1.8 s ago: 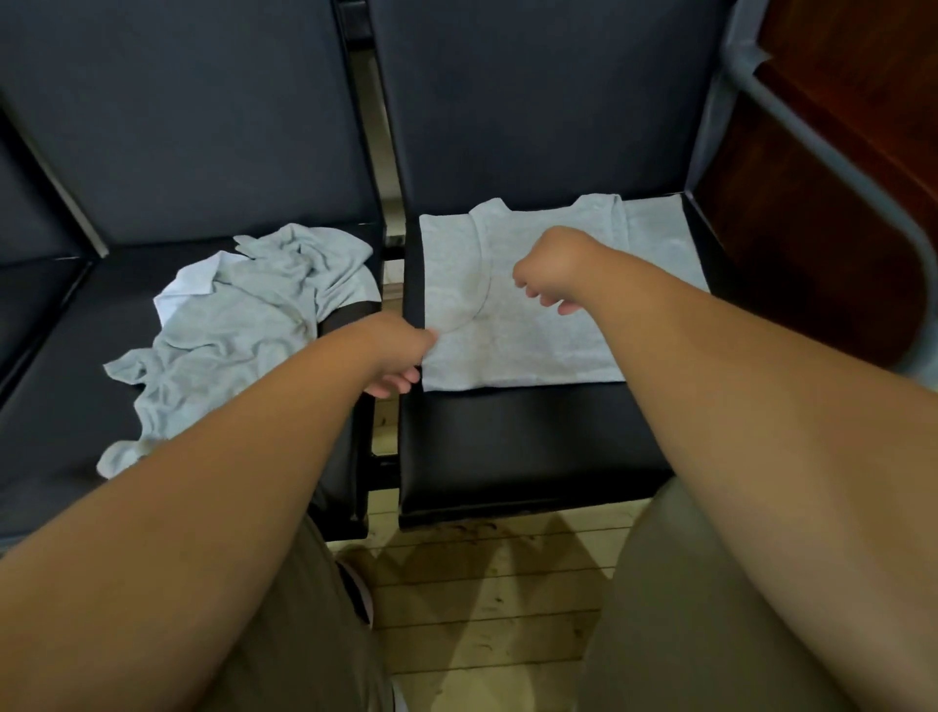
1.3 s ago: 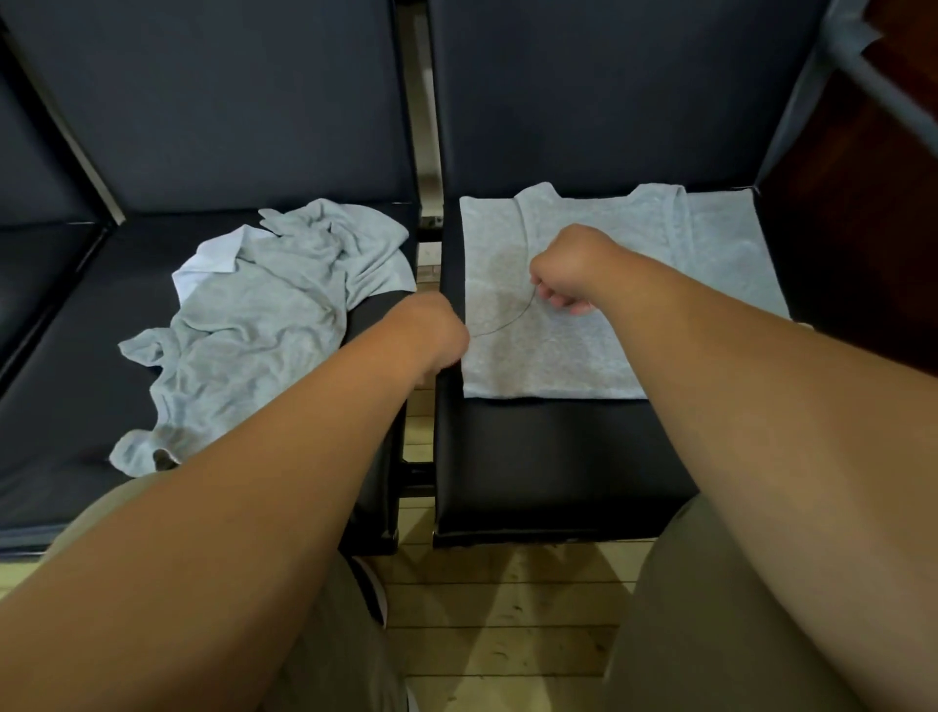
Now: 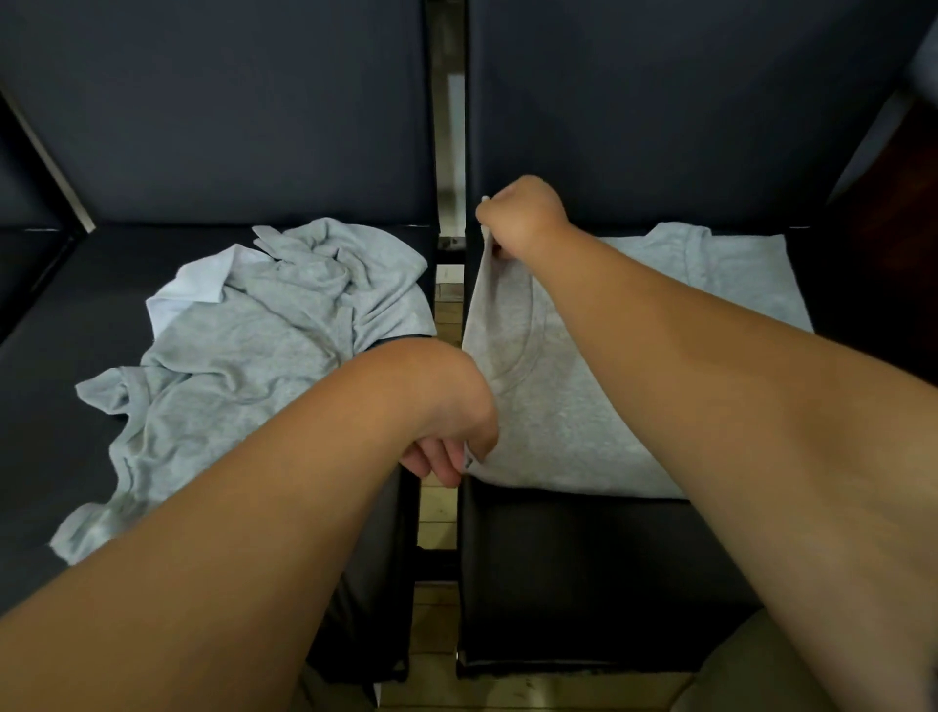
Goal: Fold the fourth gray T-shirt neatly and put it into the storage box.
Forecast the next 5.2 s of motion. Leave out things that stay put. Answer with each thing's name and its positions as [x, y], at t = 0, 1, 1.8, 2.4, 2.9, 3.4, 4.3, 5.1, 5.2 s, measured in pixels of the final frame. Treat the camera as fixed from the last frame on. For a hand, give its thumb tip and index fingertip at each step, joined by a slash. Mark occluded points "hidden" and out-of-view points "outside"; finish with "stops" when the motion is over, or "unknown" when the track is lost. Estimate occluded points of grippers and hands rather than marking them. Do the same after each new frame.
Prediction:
gray sleeveless T-shirt: [601, 374] [673, 376] [626, 379] [611, 356] [591, 363] [556, 352] [583, 378] [595, 378] [589, 372]
left hand: [480, 457]/[464, 463] [698, 428]/[674, 456] [607, 453]/[621, 410] [756, 517]/[767, 520] [639, 442]/[598, 445] [493, 452]/[453, 461] [552, 475]/[535, 475] [572, 237]/[570, 326] [602, 279]/[567, 311]
right hand: [481, 211]/[488, 227] [651, 229]/[636, 238] [754, 283]/[762, 292] [752, 294]/[749, 286] [655, 220]/[656, 175] [574, 219]/[556, 202] [635, 481]/[634, 466] [725, 317]/[669, 325] [709, 322]/[663, 323]

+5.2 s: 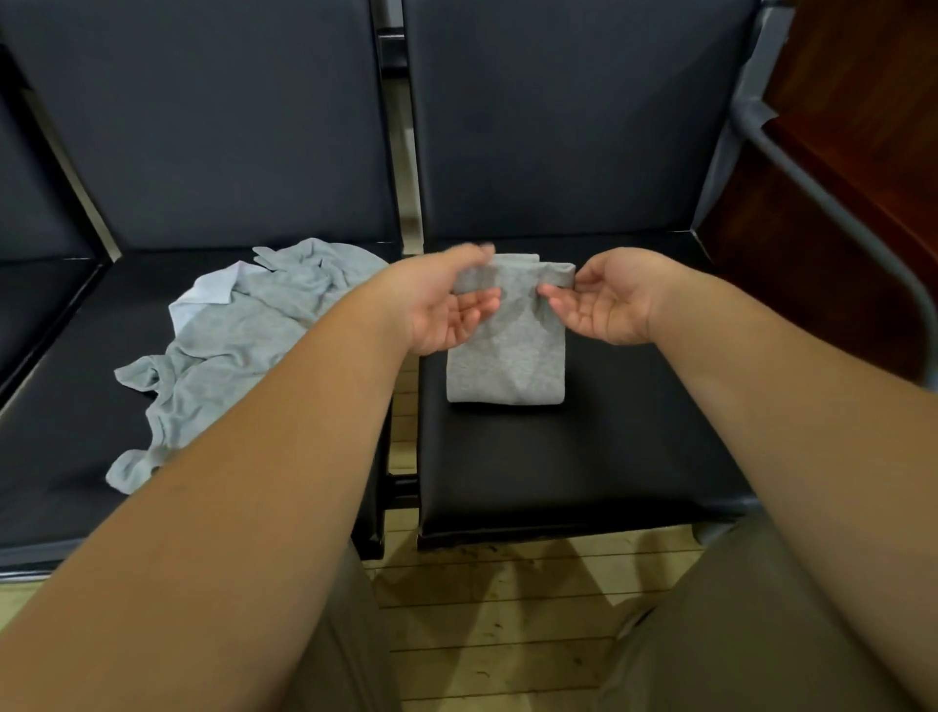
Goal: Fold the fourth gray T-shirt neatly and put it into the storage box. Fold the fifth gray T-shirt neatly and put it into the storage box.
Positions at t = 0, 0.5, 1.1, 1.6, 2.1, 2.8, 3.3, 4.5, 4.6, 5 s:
gray sleeveless T-shirt: [507, 330] [503, 337] [507, 344] [549, 314] [722, 349] outside outside outside outside hidden
left hand: [495, 255]/[483, 283] [468, 292]/[458, 310] [498, 319]/[461, 317] [527, 267]/[512, 273] [668, 251]/[652, 282] outside outside outside outside [617, 326]/[602, 328]
right hand: [576, 284]/[549, 289] [541, 302]/[542, 301] [514, 314]/[533, 318] [570, 266]/[582, 274] [782, 269]/[755, 295] outside outside outside outside [665, 303]/[646, 309]

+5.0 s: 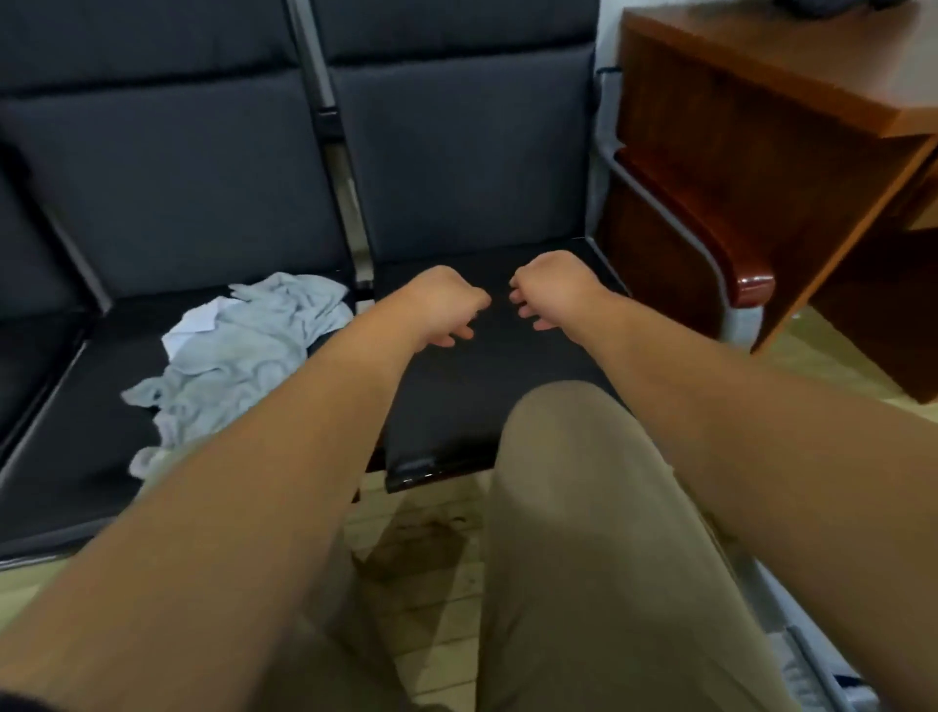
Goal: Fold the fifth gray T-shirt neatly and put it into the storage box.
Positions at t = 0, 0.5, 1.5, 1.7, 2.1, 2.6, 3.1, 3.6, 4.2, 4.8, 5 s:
gray sleeveless T-shirt: [242, 352] [242, 352] [262, 343] [272, 365] [273, 338] [304, 357] [327, 343] [352, 341] [348, 338] [354, 334] [365, 330]
left hand: [487, 296]/[482, 301] [278, 364]/[277, 356] [250, 295]/[265, 289] [282, 288]/[294, 288] [225, 283]/[242, 286] [286, 301]/[281, 315] [308, 266]/[304, 286] [317, 276]/[322, 274] [332, 271]/[332, 264] [340, 260]/[345, 274] [342, 295]/[339, 303]
right hand: [520, 279]/[513, 286] [342, 335]/[341, 339] [298, 286]/[284, 332] [293, 279]/[280, 300] [326, 279]/[325, 282] [351, 299]/[347, 287] [368, 263]/[359, 266] [419, 279]/[429, 261] [370, 299]/[368, 294] [372, 254]/[373, 254] [435, 230]/[442, 235]

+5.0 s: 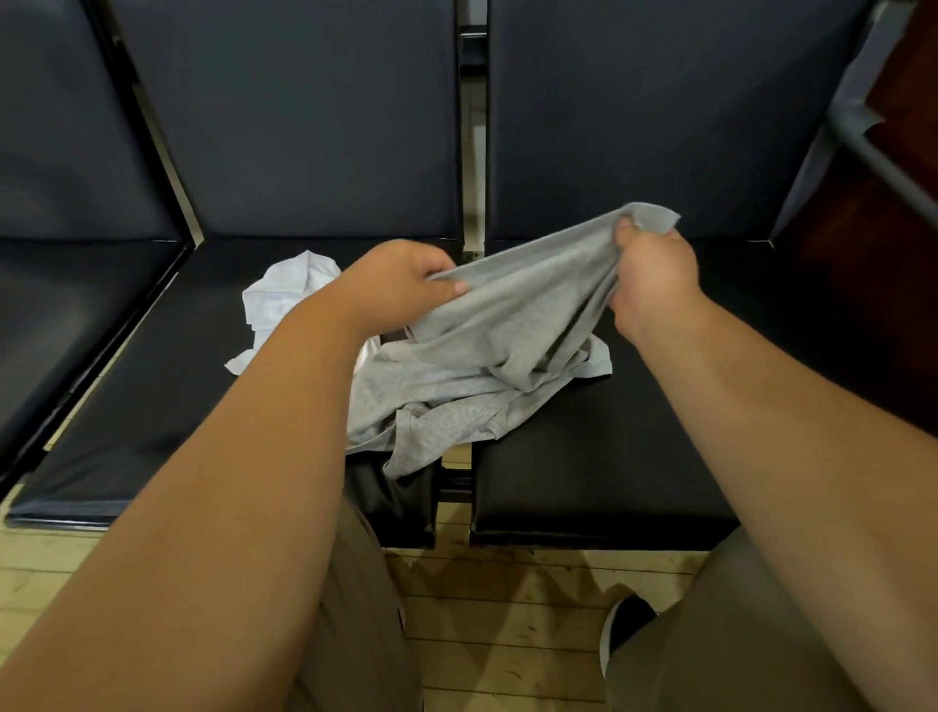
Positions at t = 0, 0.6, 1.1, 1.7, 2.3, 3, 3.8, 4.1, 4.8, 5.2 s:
gray sleeveless T-shirt: [491, 338] [480, 361] [491, 337] [532, 357] hidden hidden [808, 415] [701, 402] [639, 400] [653, 402]
left hand: [471, 286]/[464, 295] [509, 278]/[498, 287] [451, 260]/[420, 283] [481, 129]/[416, 219] unknown
right hand: [612, 213]/[616, 221] [503, 290]/[509, 295] [611, 239]/[626, 257] [787, 201]/[776, 232] unknown

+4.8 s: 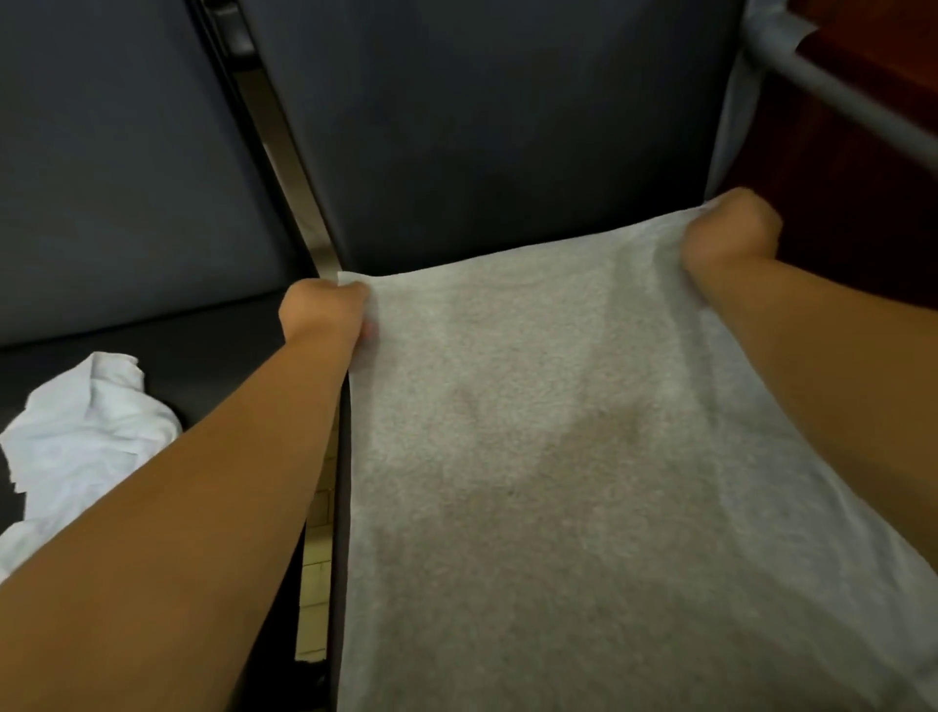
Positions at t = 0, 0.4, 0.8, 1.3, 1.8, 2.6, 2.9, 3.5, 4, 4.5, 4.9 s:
gray sleeveless T-shirt: [572, 484] [588, 492] [587, 493] [587, 493] [587, 493] [587, 493] [581, 512] [610, 587] [679, 618] [636, 466] [571, 412]
left hand: [354, 291]/[351, 310] [436, 325]/[406, 303] [491, 374]/[458, 323] [492, 363]/[453, 313] [538, 526]/[519, 526] outside outside outside outside [482, 345]/[497, 332] [458, 278]/[472, 277]
right hand: [713, 230]/[718, 229] [658, 272]/[684, 241] [625, 322]/[670, 273] [647, 304]/[682, 262] [816, 438]/[824, 466] outside outside outside outside [810, 270]/[860, 261] [688, 218]/[699, 230]

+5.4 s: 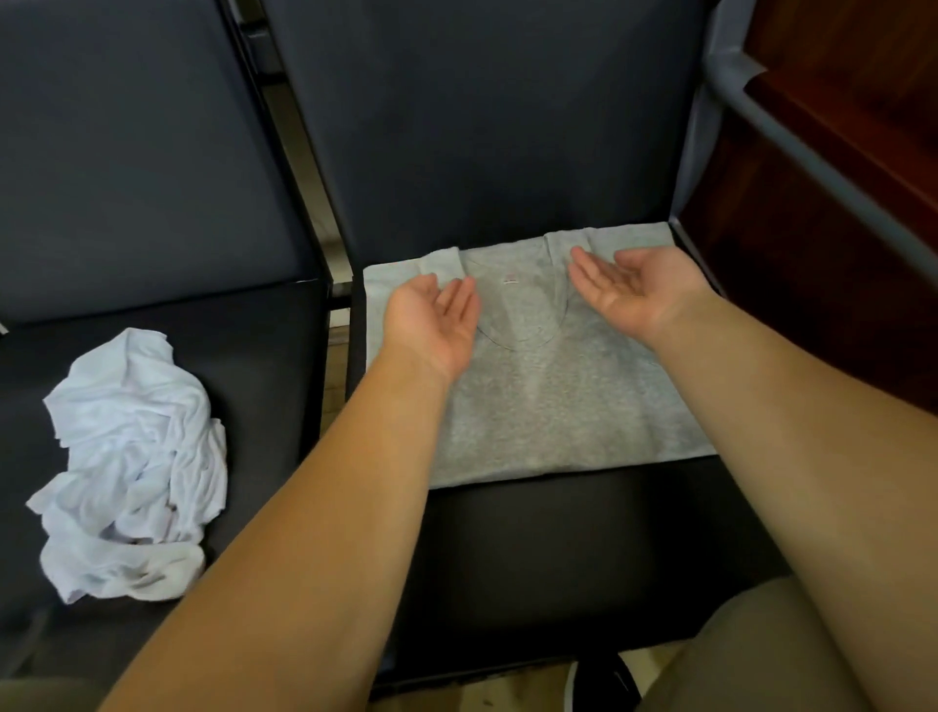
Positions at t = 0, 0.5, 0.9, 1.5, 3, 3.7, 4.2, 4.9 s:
gray sleeveless T-shirt: [535, 364] [539, 355] [539, 382] [522, 385] [522, 385] [532, 380] [469, 406] [537, 399]
left hand: [442, 285]/[452, 292] [608, 427]/[613, 398] [616, 463]/[624, 419] [354, 461]/[343, 475] [379, 498]/[355, 498] [380, 477]/[380, 471] [289, 493]/[295, 486] [484, 471]/[477, 482]
right hand: [613, 267]/[598, 261] [675, 350]/[687, 346] [752, 420]/[751, 384] [546, 398]/[565, 398] [391, 355]/[402, 370] [377, 303]/[376, 307] [323, 244]/[335, 260] [485, 260]/[483, 272]

